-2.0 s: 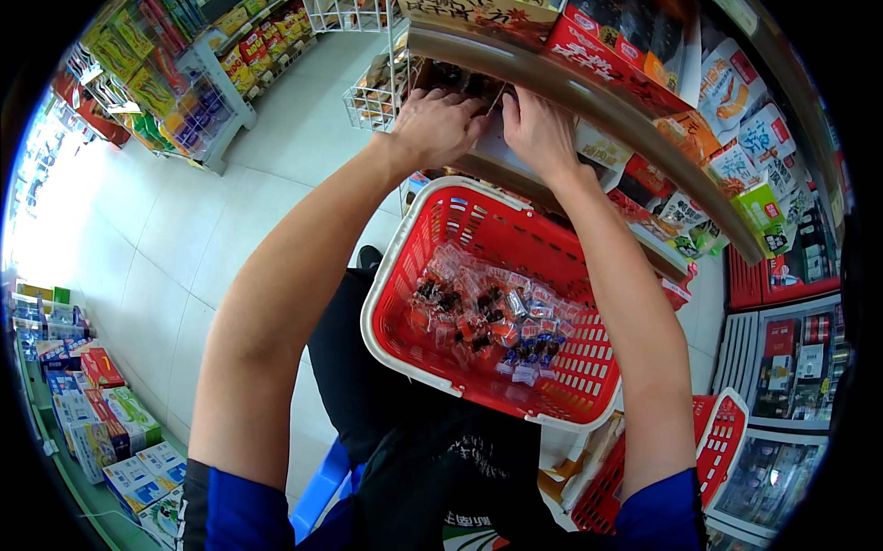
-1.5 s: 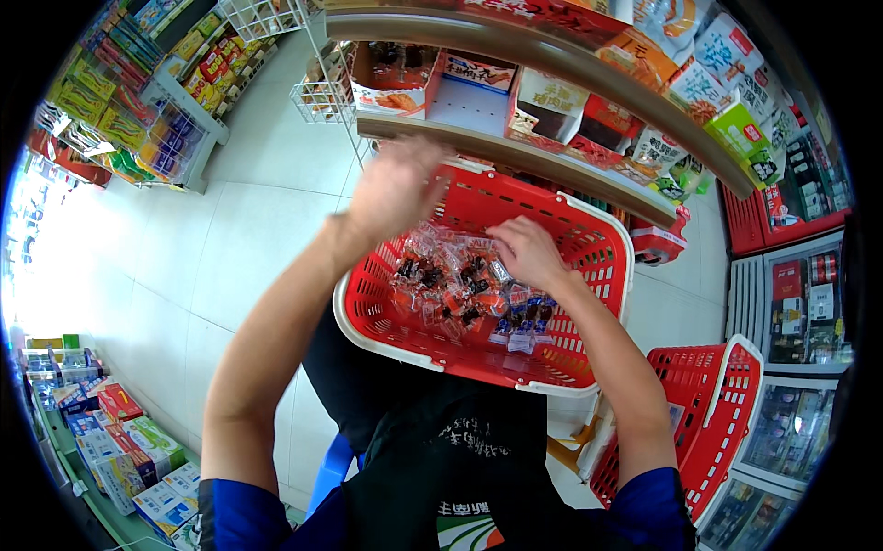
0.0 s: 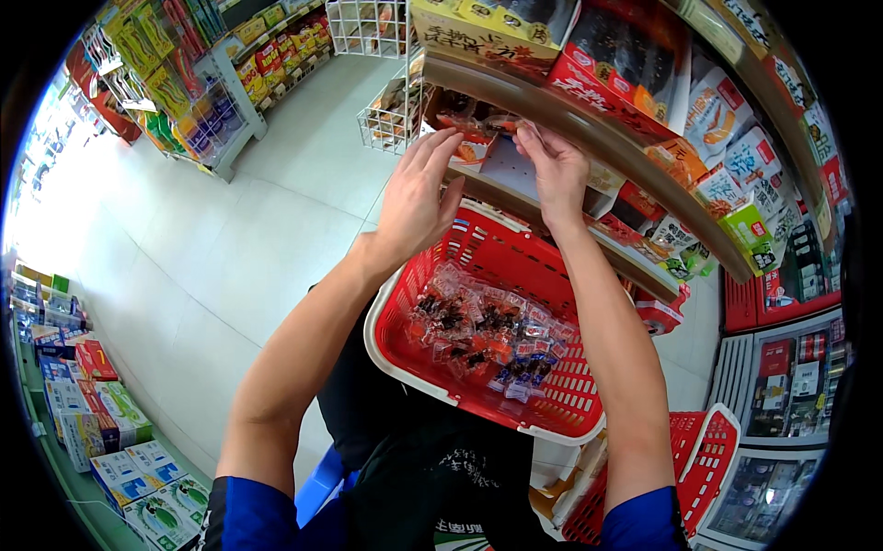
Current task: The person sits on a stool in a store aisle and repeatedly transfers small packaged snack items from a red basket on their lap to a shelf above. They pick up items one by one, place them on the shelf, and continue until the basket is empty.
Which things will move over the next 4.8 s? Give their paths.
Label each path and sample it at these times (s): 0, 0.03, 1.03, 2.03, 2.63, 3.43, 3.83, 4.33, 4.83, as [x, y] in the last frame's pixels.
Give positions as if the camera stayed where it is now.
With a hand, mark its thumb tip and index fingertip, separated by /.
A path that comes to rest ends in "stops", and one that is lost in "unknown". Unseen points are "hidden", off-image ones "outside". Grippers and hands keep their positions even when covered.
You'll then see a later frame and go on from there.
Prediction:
clear and orange snack packet: hidden hidden hidden hidden [463, 287] [507, 250] [518, 205] [469, 117] [451, 111]
left hand: [460, 180]/[461, 135] [458, 177]/[460, 133] [482, 163]/[483, 133] [472, 163]/[484, 132] [475, 162]/[483, 132] [476, 265]/[473, 258] [471, 222]/[468, 221] [448, 193]/[461, 146] [444, 162]/[458, 133]
right hand: [522, 129]/[520, 118] [521, 126]/[520, 114] [505, 91]/[513, 88] [515, 159]/[522, 131] [484, 290]/[487, 279] [552, 243]/[544, 232] [565, 201]/[552, 198] [496, 120]/[496, 112] [466, 89]/[477, 87]

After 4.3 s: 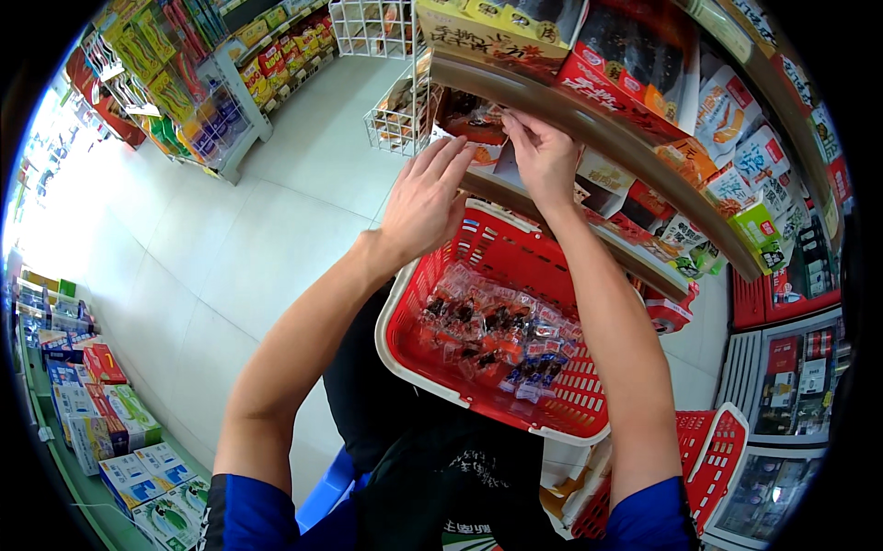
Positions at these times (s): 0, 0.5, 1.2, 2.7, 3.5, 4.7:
clear and orange snack packet: [479, 117] [460, 110] [461, 116] hidden hidden hidden
clear and orange snack packet: hidden hidden hidden [459, 293] [501, 264] [473, 110]
left hand: [459, 194]/[472, 147] [454, 163]/[468, 133] [455, 164]/[463, 136] [446, 297]/[449, 271] [478, 284]/[475, 258] [490, 169]/[489, 134]
right hand: [506, 119]/[505, 111] [475, 88]/[486, 86] [478, 121]/[465, 101] [455, 306]/[463, 271] [534, 247]/[529, 248] [506, 100]/[511, 91]

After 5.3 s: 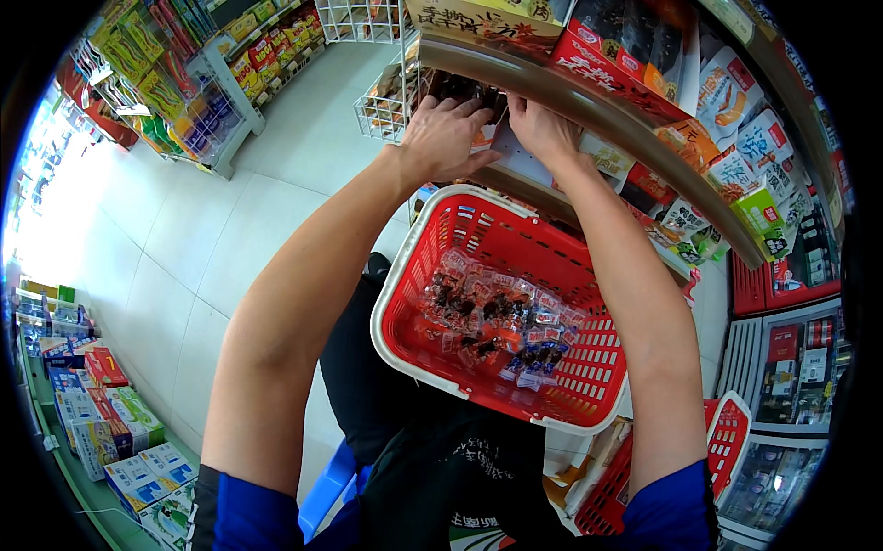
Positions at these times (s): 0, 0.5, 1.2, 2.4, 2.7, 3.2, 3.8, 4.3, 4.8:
clear and orange snack packet: hidden hidden [475, 293] [510, 120] [479, 98] [477, 106] [472, 108] [465, 99] hidden
left hand: [493, 155]/[486, 110] [488, 152]/[490, 113] [459, 316]/[457, 293] [468, 118]/[461, 115] [457, 158]/[470, 127] [469, 150]/[480, 118] [474, 148]/[482, 127] [474, 146]/[482, 119] [505, 205]/[505, 197]
right hand: [509, 85]/[521, 78] [528, 150]/[537, 111] [473, 303]/[481, 277] [544, 149]/[541, 135] [509, 117]/[506, 102] [491, 96]/[497, 72] [487, 105]/[496, 71] [483, 102]/[496, 68] [520, 274]/[517, 261]

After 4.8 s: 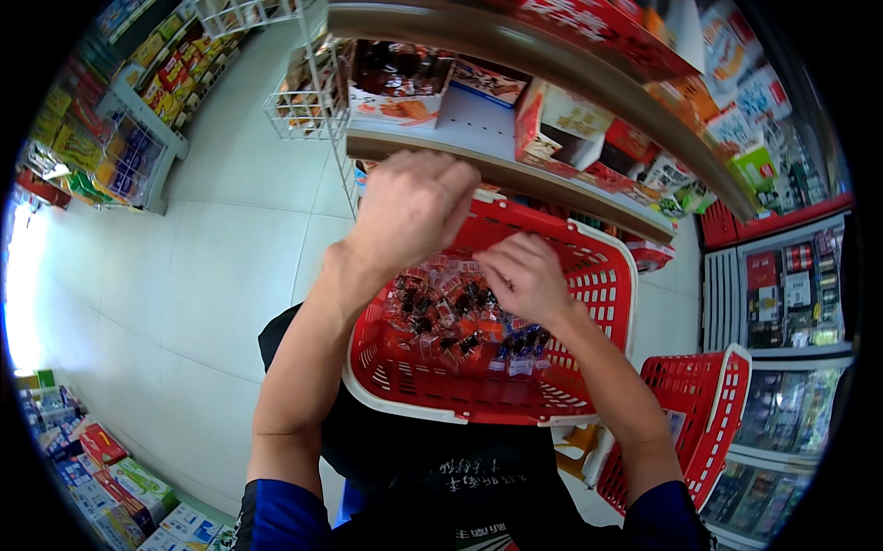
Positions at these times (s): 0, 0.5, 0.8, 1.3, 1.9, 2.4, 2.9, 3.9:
clear and orange snack packet: hidden [470, 293] [466, 290] [490, 253] [408, 79] [382, 76] [377, 71] hidden
left hand: [460, 193]/[459, 184] [455, 313]/[448, 295] [461, 322]/[450, 297] [485, 275]/[482, 261] [416, 186]/[411, 126] [398, 146]/[395, 92] [401, 146]/[392, 88] [449, 278]/[448, 248]
right hand: [489, 264]/[484, 251] [486, 301]/[489, 263] [483, 300]/[486, 270] [514, 247]/[510, 239] [454, 83]/[450, 67] [390, 59]/[401, 36] [395, 61]/[400, 32] [488, 291]/[485, 277]

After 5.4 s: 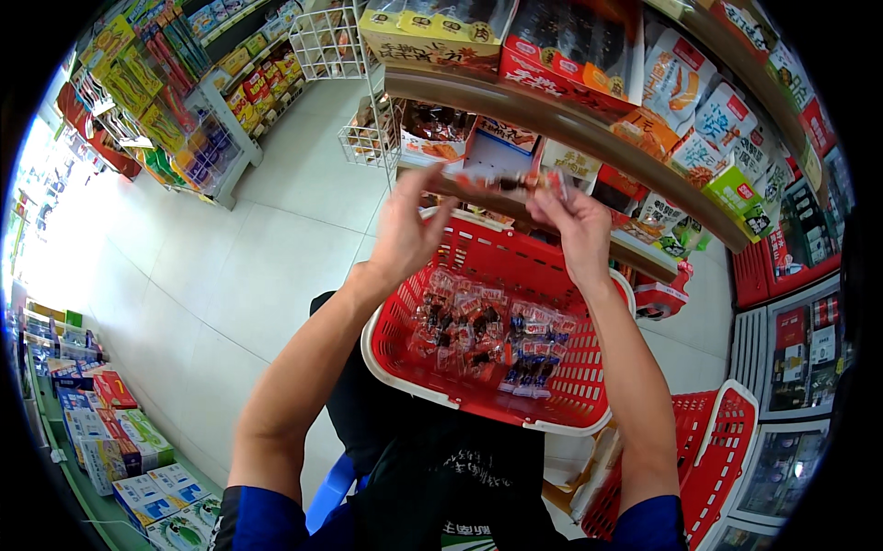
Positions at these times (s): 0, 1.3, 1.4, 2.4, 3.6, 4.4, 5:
clear and orange snack packet: [508, 183] [443, 123] [444, 123] hidden hidden hidden hidden
clear and orange snack packet: hidden hidden hidden [484, 328] [518, 222] [461, 129] [450, 126]
left hand: [453, 210]/[449, 184] [442, 177]/[451, 142] [442, 177]/[451, 141] [467, 353]/[465, 335] [480, 223]/[484, 223] [462, 177]/[461, 148] [464, 174]/[458, 141]
right hand: [540, 198]/[534, 192] [463, 103]/[469, 94] [463, 104]/[471, 95] [503, 355]/[499, 334] [551, 214]/[546, 217] [498, 133]/[493, 118] [477, 117]/[482, 105]

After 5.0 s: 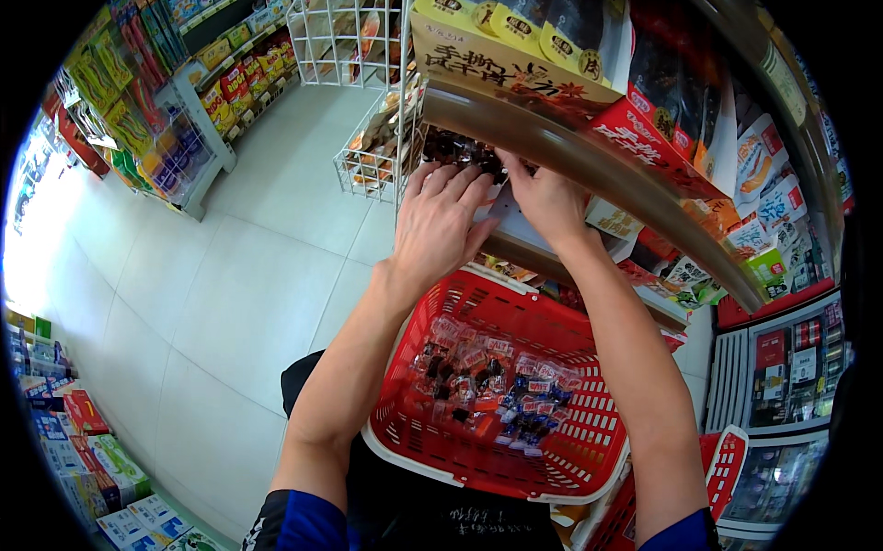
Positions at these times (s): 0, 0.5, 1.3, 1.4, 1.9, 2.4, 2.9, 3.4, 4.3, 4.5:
clear and orange snack packet: hidden hidden hidden hidden hidden [449, 386] [463, 384] [504, 353] [471, 161] [463, 149]
left hand: [490, 219]/[487, 179] [489, 214]/[490, 178] [518, 312]/[530, 293] [487, 357]/[486, 342] [464, 348]/[464, 330] [434, 395]/[435, 379] [440, 394]/[445, 376] [487, 354]/[487, 345] [465, 234]/[477, 181] [472, 222]/[475, 172]
right hand: [509, 149]/[515, 135] [529, 143]/[538, 136] [497, 373]/[500, 355] [482, 372]/[496, 338] [491, 351]/[491, 343] [464, 399]/[462, 373] [486, 402]/[485, 392] [527, 362]/[518, 356] [491, 160]/[492, 144] [481, 138]/[491, 117]

